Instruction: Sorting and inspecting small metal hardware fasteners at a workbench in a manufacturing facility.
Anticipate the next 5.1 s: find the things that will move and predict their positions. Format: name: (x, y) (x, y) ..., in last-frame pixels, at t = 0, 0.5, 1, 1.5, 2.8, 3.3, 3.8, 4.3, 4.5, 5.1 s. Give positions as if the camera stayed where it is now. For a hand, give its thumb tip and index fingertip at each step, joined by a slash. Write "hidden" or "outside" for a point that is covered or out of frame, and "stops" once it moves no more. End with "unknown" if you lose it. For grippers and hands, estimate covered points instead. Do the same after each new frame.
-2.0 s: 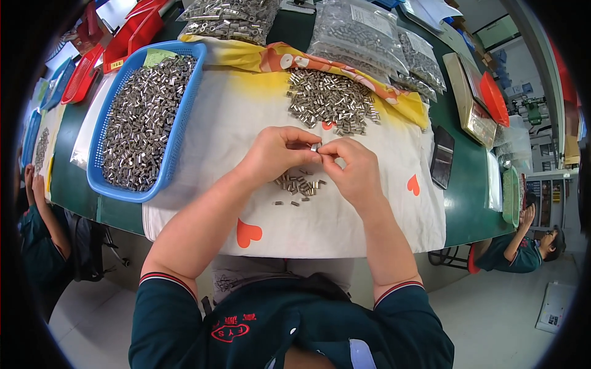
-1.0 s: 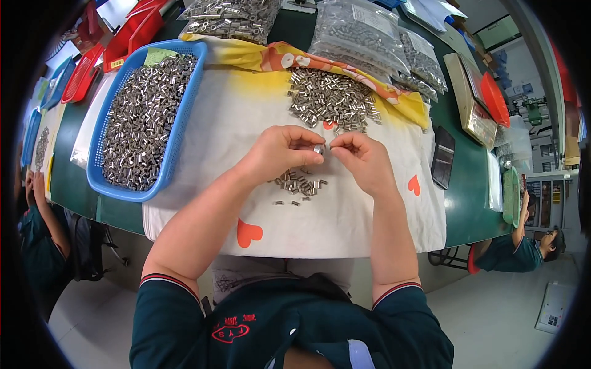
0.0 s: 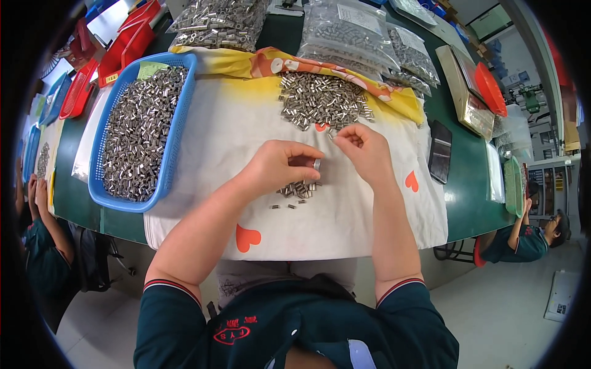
round metal ring gauge: (317, 164) (313, 151) (311, 150) (315, 163) (312, 155) (311, 156) (315, 167) (313, 157) stops
small metal sleeve: (333, 137) (320, 151) hidden hidden hidden hidden hidden hidden hidden hidden
small metal sleeve: hidden hidden hidden hidden hidden hidden (344, 131) (331, 141) (318, 152) hidden
left hand: (315, 174)/(318, 157) (311, 158)/(315, 143) (312, 160)/(314, 145) (312, 174)/(317, 158) (311, 165)/(313, 149) (311, 166)/(314, 150) (312, 175)/(317, 161) (311, 168)/(316, 153) (311, 159)/(315, 145) (312, 165)/(314, 149)
right hand: (333, 146)/(335, 141) (327, 152)/(326, 148) (322, 156)/(324, 149) (334, 136)/(332, 129) (323, 162)/(324, 157) (322, 162)/(324, 157) (350, 134)/(350, 130) (338, 145)/(337, 141) (326, 157)/(324, 152) (325, 161)/(324, 157)

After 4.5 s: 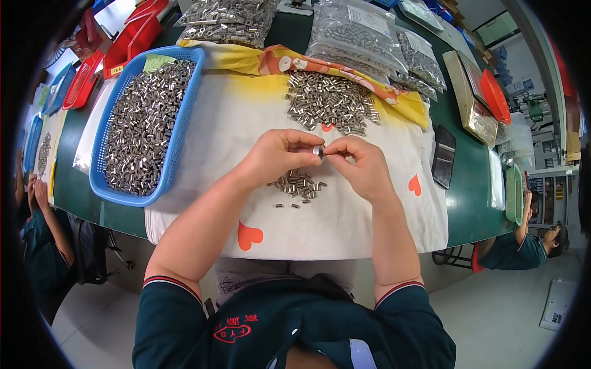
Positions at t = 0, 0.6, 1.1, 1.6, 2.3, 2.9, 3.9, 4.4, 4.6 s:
round metal ring gauge: (318, 151) (318, 155) (320, 165) (317, 154) (318, 152) (319, 158) (321, 161) (319, 160) (319, 150)
small metal sleeve: hidden hidden (354, 136) (340, 141) (322, 153) hidden hidden hidden hidden
small metal sleeve: hidden hidden hidden hidden hidden hidden (344, 135) (336, 132) (327, 147)
left hand: (317, 159)/(321, 145) (317, 165)/(319, 149) (317, 174)/(323, 158) (316, 164)/(320, 149) (317, 159)/(319, 145) (318, 168)/(322, 153) (318, 169)/(322, 154) (317, 169)/(322, 155) (318, 159)/(321, 146)
right hand: (331, 157)/(329, 152) (330, 162)/(330, 157) (357, 140)/(357, 134) (349, 146)/(346, 140) (331, 157)/(330, 151) (345, 136)/(347, 133) (345, 139)/(347, 133) (343, 136)/(345, 134) (335, 150)/(334, 145)

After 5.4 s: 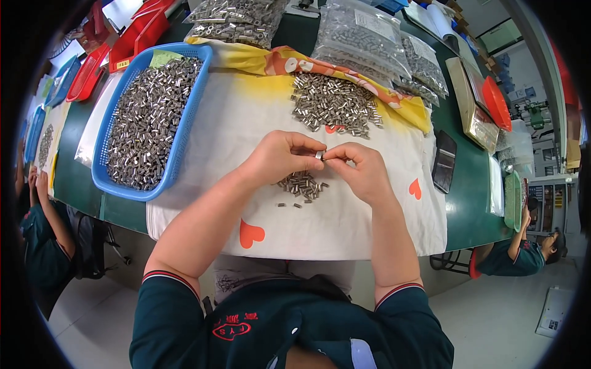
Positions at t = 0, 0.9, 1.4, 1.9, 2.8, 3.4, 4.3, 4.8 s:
right hand: (329, 162)/(329, 155) (333, 160)/(332, 154) (337, 154)/(336, 147) (344, 139)/(346, 135) (330, 163)/(333, 159) (354, 139)/(354, 134) (331, 160)/(332, 156) (333, 161)/(332, 154)

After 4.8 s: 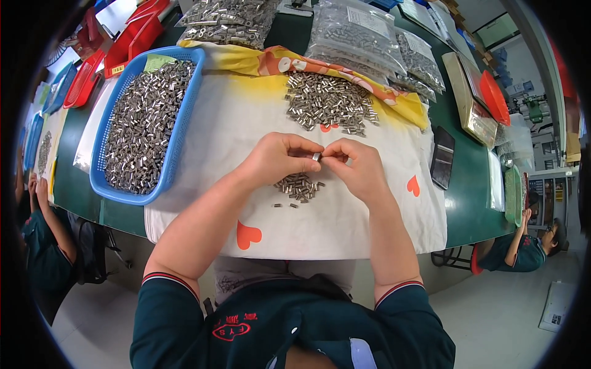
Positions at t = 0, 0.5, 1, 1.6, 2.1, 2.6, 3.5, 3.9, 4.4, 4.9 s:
round metal ring gauge: (317, 157) (317, 152) (318, 153) (318, 158) (319, 154) (322, 159) (320, 148) (391, 184) (405, 194) (402, 191)
small metal sleeve: hidden (343, 139) (323, 155) (322, 159) (323, 154) hidden hidden hidden hidden hidden
left hand: (315, 164)/(318, 150) (316, 161)/(320, 147) (317, 161)/(319, 148) (316, 167)/(320, 154) (315, 161)/(321, 147) (317, 166)/(323, 152) (317, 147)/(320, 135) (393, 182)/(390, 179) (407, 195)/(406, 191) (404, 198)/(401, 192)
right hand: (330, 160)/(329, 153) (348, 141)/(349, 138) (329, 161)/(329, 155) (325, 163)/(329, 155) (330, 156)/(329, 148) (327, 163)/(329, 151) (327, 165)/(328, 150) (398, 190)/(393, 181) (413, 197)/(408, 190) (416, 191)/(404, 174)

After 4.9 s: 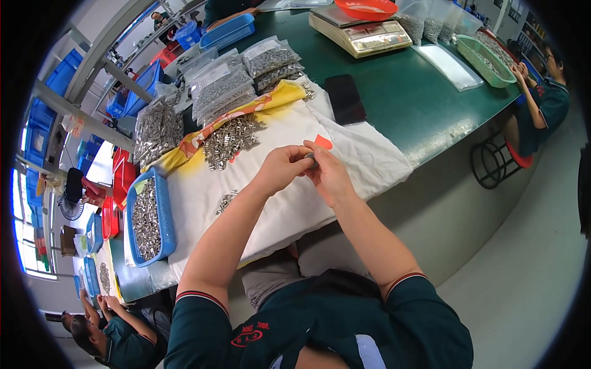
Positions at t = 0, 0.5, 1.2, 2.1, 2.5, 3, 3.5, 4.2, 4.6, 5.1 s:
round metal ring gauge: (309, 157) (308, 159) (297, 154) (295, 149) (253, 138) (206, 165) (235, 175) (231, 173) (234, 176) (241, 185)
left hand: (312, 161)/(315, 157) (308, 171)/(315, 153) (296, 163)/(296, 154) (292, 157)/(292, 141) (248, 146)/(249, 131) (200, 171)/(203, 159) (233, 181)/(237, 169) (229, 180)/(230, 166) (232, 183)/(234, 170) (240, 194)/(243, 179)
right hand: (318, 147)/(303, 143) (326, 142)/(306, 144) (313, 141)/(294, 144) (298, 149)/(299, 148) (322, 118)/(324, 118) (284, 121)/(286, 120) (271, 147)/(272, 143) (239, 172)/(235, 168) (234, 175)/(233, 171) (256, 151)/(256, 148)

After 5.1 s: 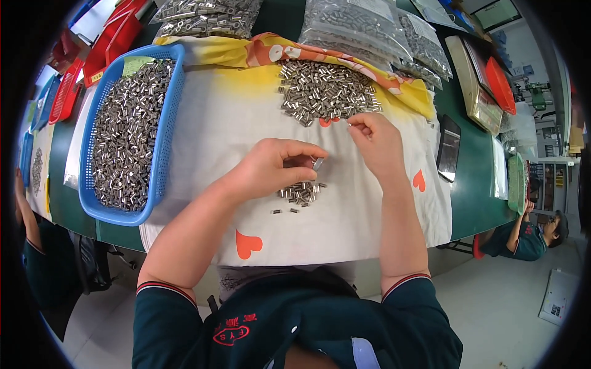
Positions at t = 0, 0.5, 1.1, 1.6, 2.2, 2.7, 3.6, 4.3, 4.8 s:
round metal ring gauge: (318, 163) (313, 150) (312, 151) (317, 163) (313, 147) (313, 157) (315, 150) (316, 155) (320, 172)
small metal sleeve: (349, 124) (339, 134) (317, 152) hidden hidden hidden hidden hidden hidden
small metal sleeve: hidden hidden hidden (345, 121) (319, 149) hidden hidden hidden hidden
small metal sleeve: hidden hidden hidden hidden hidden hidden (321, 154) (307, 157) hidden
left hand: (311, 175)/(322, 156) (309, 162)/(318, 142) (310, 161)/(314, 141) (311, 176)/(320, 156) (310, 158)/(317, 138) (309, 168)/(315, 149) (310, 160)/(318, 140) (311, 163)/(318, 144) (314, 183)/(324, 165)
right hand: (352, 129)/(353, 124) (346, 139)/(346, 137) (326, 159)/(327, 153) (353, 122)/(352, 119) (325, 155)/(326, 151) (329, 155)/(328, 145) (327, 156)/(325, 152) (325, 155)/(332, 149) (352, 125)/(351, 122)

